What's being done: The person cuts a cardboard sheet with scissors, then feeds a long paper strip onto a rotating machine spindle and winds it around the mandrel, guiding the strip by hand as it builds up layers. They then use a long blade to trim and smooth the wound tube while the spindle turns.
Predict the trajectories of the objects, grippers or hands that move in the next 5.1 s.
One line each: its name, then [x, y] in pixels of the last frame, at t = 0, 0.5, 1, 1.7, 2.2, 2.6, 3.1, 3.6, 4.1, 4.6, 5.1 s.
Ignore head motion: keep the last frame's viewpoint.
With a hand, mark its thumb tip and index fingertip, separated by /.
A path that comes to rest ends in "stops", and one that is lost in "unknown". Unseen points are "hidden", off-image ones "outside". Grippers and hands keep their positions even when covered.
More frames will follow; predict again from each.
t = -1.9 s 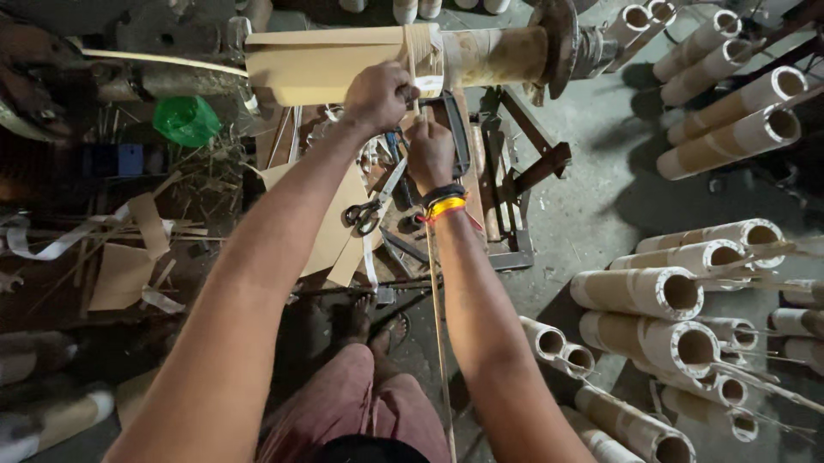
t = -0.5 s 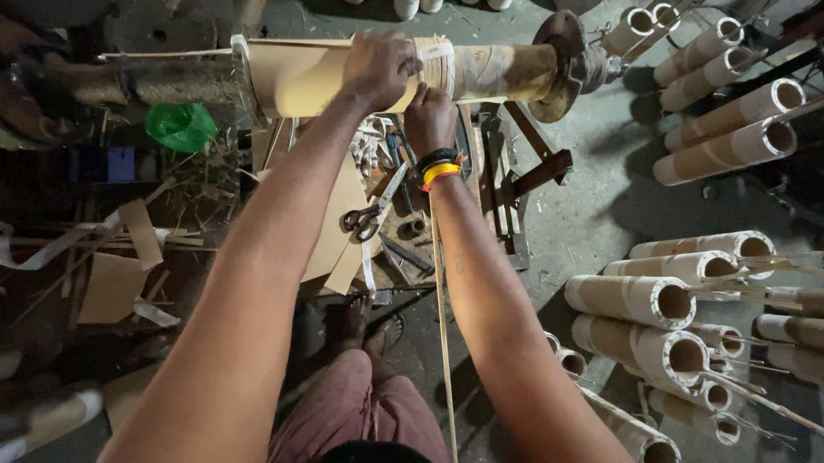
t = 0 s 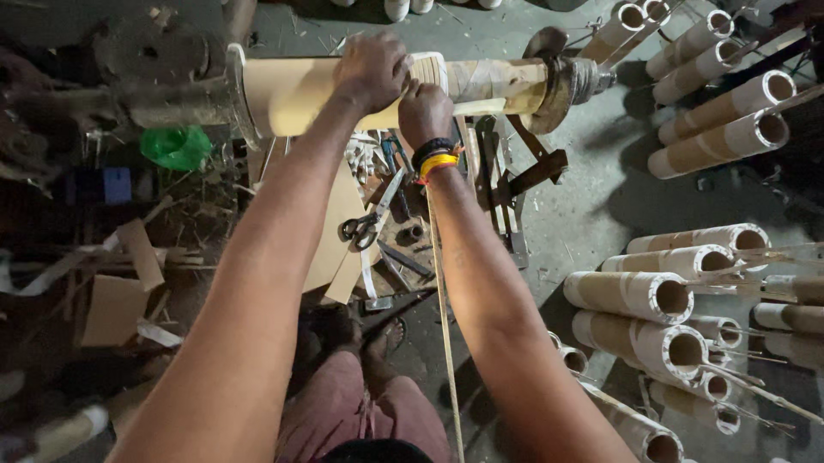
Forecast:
long thin paper strip: [439, 283] [431, 268] [430, 252] [430, 252] [430, 252] [430, 252] [433, 279] [436, 278] [436, 278] [434, 284] [436, 290]
left hand: [415, 58]/[402, 61] [411, 54]/[404, 56] [406, 43]/[389, 54] [384, 58]/[377, 61] [418, 131]/[409, 126] [401, 123]/[403, 131] [402, 100]/[394, 125] [418, 127]/[419, 126] [430, 116]/[414, 135] [411, 113]/[404, 127] [433, 106]/[428, 105]
right hand: [413, 68]/[410, 92] [429, 111]/[422, 125] [509, 102]/[514, 103] [470, 147]/[468, 141] [404, 157]/[410, 139] [429, 145]/[436, 136] [420, 116]/[424, 132] [415, 135]/[415, 142] [421, 129]/[415, 136] [418, 140]/[415, 151] [412, 117]/[419, 123]

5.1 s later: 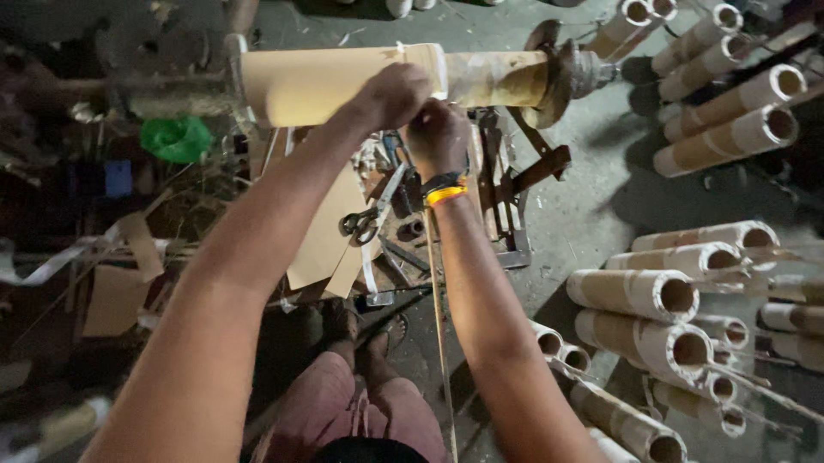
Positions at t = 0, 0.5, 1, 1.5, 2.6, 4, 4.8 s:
long thin paper strip: [434, 283] [438, 279] [438, 279] [438, 279] [430, 304] [430, 284] [433, 252]
left hand: [432, 97]/[427, 96] [410, 105]/[421, 113] [421, 99]/[432, 114] [418, 105]/[413, 116] [395, 115]/[393, 98] [396, 76]/[385, 57] [412, 48]/[415, 53]
right hand: [410, 108]/[418, 114] [429, 104]/[414, 104] [419, 109]/[414, 112] [409, 119]/[417, 130] [416, 152]/[412, 171] [411, 94]/[410, 117] [418, 105]/[420, 129]

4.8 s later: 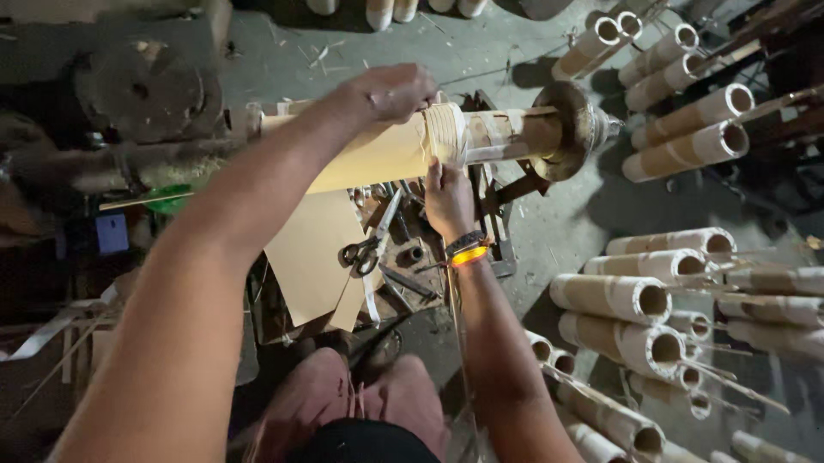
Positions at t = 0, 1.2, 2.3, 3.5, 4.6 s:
cardboard-wrapped mandrel tube: [363, 147] [369, 148] [366, 155] [318, 119] [305, 107]
long thin paper strip: [455, 302] [446, 294] [444, 294] [474, 245] [490, 246]
left hand: [424, 101]/[426, 104] [423, 109]/[426, 98] [416, 124]/[414, 107] [368, 101]/[355, 99] [365, 98]/[354, 97]
right hand: [434, 160]/[432, 178] [429, 166]/[425, 198] [430, 172]/[425, 202] [435, 116]/[437, 109] [445, 117]/[446, 113]

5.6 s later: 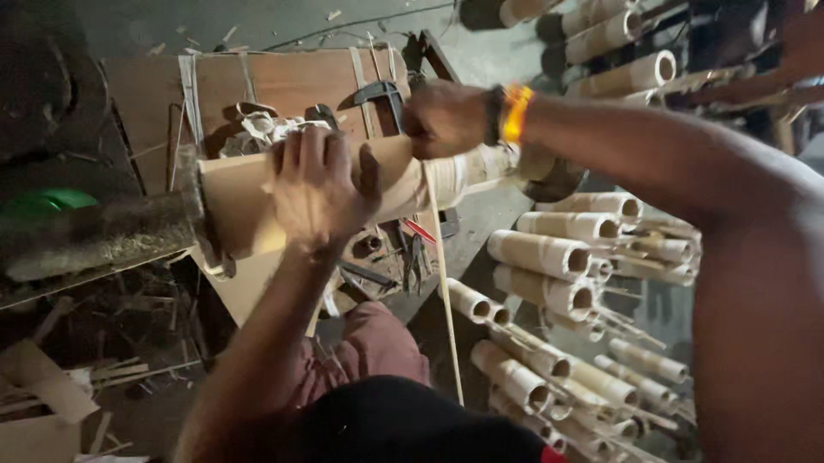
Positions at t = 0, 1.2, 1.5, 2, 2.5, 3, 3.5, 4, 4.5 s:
cardboard-wrapped mandrel tube: [335, 193] [329, 186] [350, 185] [339, 189] [335, 189] [344, 196] stops
long thin paper strip: [445, 289] [426, 284] [429, 320] stops
left hand: [360, 149]/[338, 143] [395, 137]/[399, 134] [413, 106]/[402, 106] [452, 141]/[435, 87] [419, 177]/[387, 111] [428, 186]/[401, 128] [419, 191]/[391, 134] [406, 232]/[404, 217] [406, 216]/[405, 212]
right hand: [417, 150]/[420, 141] [464, 182]/[480, 145] [422, 171]/[417, 125] [458, 260]/[451, 238] [487, 248]/[498, 227] [513, 167]/[514, 172] [490, 208]/[494, 215] [391, 243]/[412, 239] [435, 262]/[434, 254]

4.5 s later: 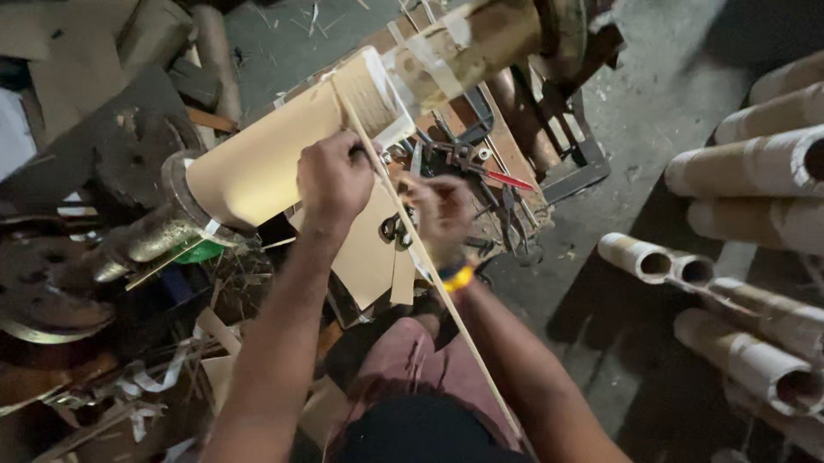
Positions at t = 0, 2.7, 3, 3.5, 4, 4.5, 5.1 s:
cardboard-wrapped mandrel tube: [294, 144] hidden [288, 155] [285, 174] stops
long thin paper strip: [433, 275] [469, 303] [474, 313] [468, 290] [469, 291] [426, 204] [443, 240]
right hand: [425, 188]/[431, 181] [369, 122]/[390, 146] [395, 178]/[409, 190] [416, 208]/[430, 219] [414, 213]/[428, 215] [432, 216]/[432, 215] [440, 247]/[442, 219]

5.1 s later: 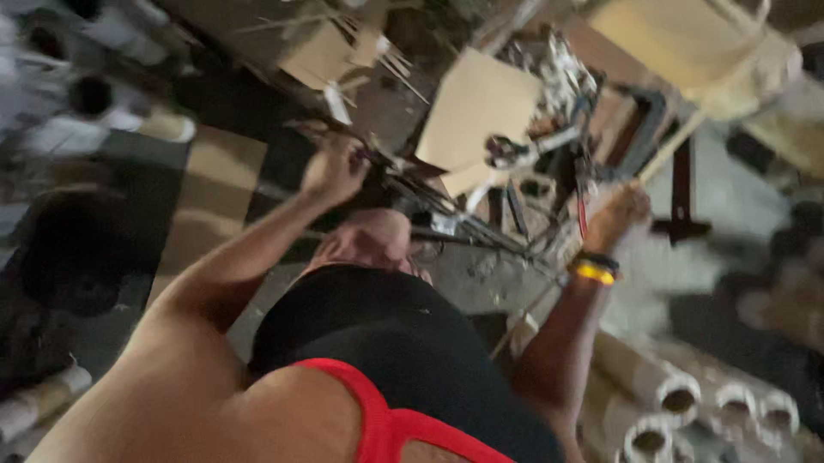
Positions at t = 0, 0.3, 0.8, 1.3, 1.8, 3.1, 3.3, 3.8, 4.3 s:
long thin paper strip: [631, 193] [619, 214] [634, 207] [631, 192] [626, 177] [616, 202] [613, 203] [609, 199] [605, 202]
long dark metal blade: [516, 212] [516, 212] [516, 212] [513, 198] [542, 212] [720, 31] [732, 37] [707, 28] [682, 17]
left hand: [368, 161]/[358, 145] [410, 190]/[410, 175] [537, 226]/[524, 225] [541, 217]/[517, 211] [524, 224]/[513, 226] [685, 89]/[679, 84] [680, 89]/[678, 90] [681, 82]/[673, 84] [665, 85]/[659, 89]
right hand: [627, 193]/[635, 183] [631, 202]/[609, 221] [641, 206]/[615, 216] [627, 199]/[602, 215] [628, 179]/[606, 187] [597, 232]/[574, 243] [596, 228]/[572, 238] [594, 224]/[572, 234] [590, 225]/[569, 232]

